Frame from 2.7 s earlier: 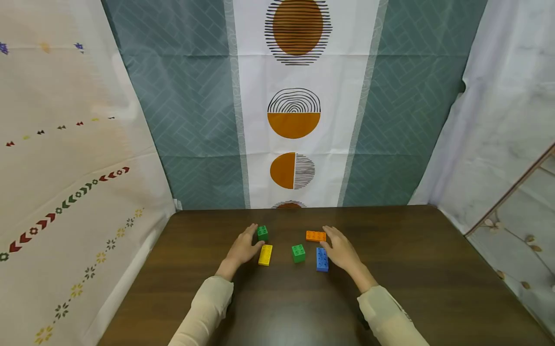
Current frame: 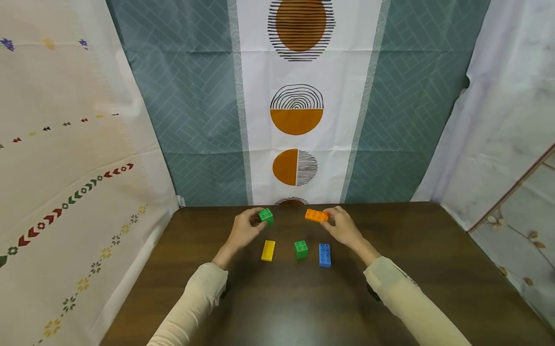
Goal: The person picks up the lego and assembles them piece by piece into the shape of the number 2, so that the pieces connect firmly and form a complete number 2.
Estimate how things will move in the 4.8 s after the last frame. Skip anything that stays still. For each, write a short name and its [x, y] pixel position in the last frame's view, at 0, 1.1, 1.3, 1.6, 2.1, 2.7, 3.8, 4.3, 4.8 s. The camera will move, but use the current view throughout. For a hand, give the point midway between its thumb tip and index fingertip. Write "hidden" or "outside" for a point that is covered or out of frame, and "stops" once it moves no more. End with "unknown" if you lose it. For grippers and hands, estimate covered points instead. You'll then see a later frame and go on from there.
green square lego brick: [266, 216] [294, 246] [294, 259] [293, 272] [294, 279] [295, 283] stops
orange flat lego plate: [317, 216] [303, 265] [303, 273] [301, 283] [301, 289] stops
left hand: [264, 218] [292, 249] [291, 261] [291, 274] [292, 281] [293, 285] stops
right hand: [320, 218] [307, 267] [305, 275] [304, 285] [303, 292] stops

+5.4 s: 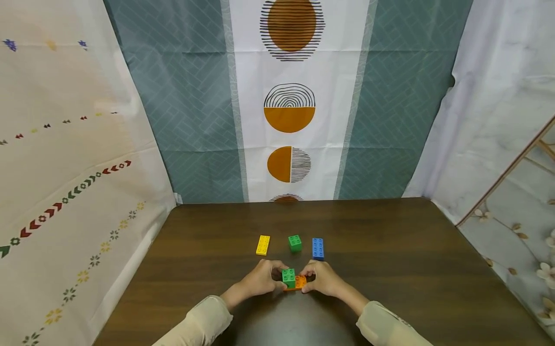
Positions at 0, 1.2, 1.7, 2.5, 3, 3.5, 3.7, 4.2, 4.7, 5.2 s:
blue long lego brick: [317, 249] [317, 249] [320, 250] [318, 244] [307, 243] [298, 254] [296, 260] [295, 266] [296, 271] [296, 271]
left hand: [286, 281] [312, 242] [320, 251] [317, 244] [306, 245] [298, 257] [296, 262] [296, 270] [295, 274] [295, 275]

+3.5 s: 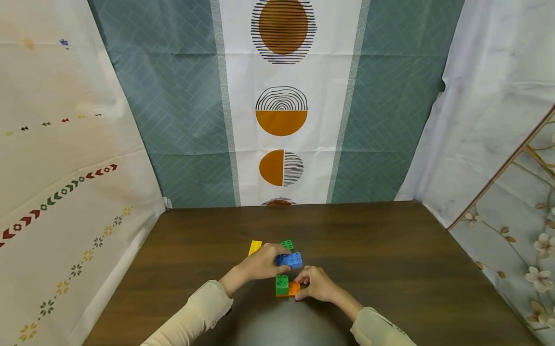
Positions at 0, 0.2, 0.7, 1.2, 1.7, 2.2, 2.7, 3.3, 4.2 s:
blue long lego brick: [290, 260] [288, 266] [287, 273] [288, 277] stops
left hand: [290, 264] [288, 268] [288, 277] stops

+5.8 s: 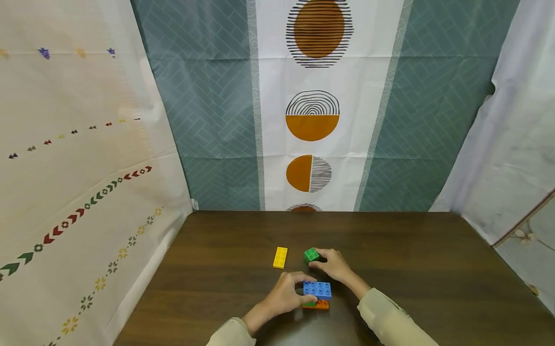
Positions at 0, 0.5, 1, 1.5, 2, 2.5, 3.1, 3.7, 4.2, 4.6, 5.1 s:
green square lego brick: [311, 255] [309, 253] [315, 253] [324, 256] [330, 265] [325, 281] stops
right hand: [309, 256] [305, 255] [314, 252] [322, 254] [327, 262] [321, 277] [320, 280] [321, 283] stops

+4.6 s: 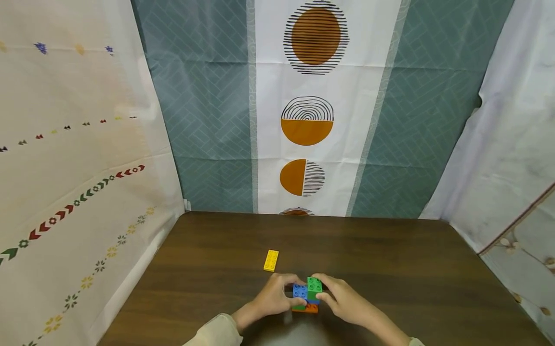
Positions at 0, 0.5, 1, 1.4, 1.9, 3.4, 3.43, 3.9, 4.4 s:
yellow flat lego plate: [271, 260] [271, 260] [271, 260] [271, 260] [271, 260] [274, 258] [274, 258] [277, 257] [282, 245]
left hand: [305, 296] [305, 297] [305, 297] [304, 297] [303, 295] [269, 261] [269, 261] [269, 264] [275, 247]

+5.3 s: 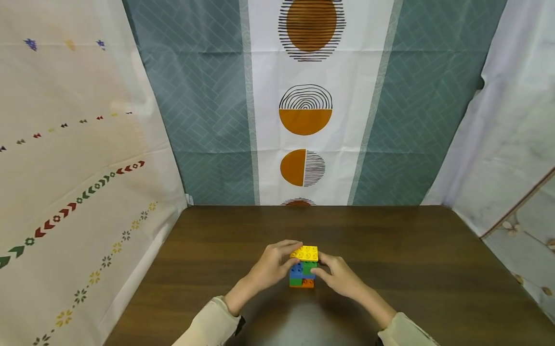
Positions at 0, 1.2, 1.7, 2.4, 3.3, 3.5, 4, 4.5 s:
green square lego brick: [296, 282] [296, 282] [296, 282] [296, 282] [292, 278] [294, 279] [291, 274] [293, 263]
blue long lego brick: [301, 274] [301, 274] [301, 274] [301, 274] [300, 272] [300, 272] [302, 264] [304, 250]
green square lego brick: [310, 268] [308, 269] [308, 269] [308, 269] [308, 270] [308, 270] [311, 255] [313, 239]
yellow flat lego plate: [305, 253] [304, 256] [304, 256] [302, 256] [303, 257] [302, 257] [305, 241] [306, 226]
left hand: [299, 253] [300, 260] [300, 262] [293, 268] [293, 271] [293, 269] [294, 257] [298, 256]
right hand: [306, 262] [308, 259] [307, 258] [306, 260] [306, 262] [307, 262] [310, 244] [312, 226]

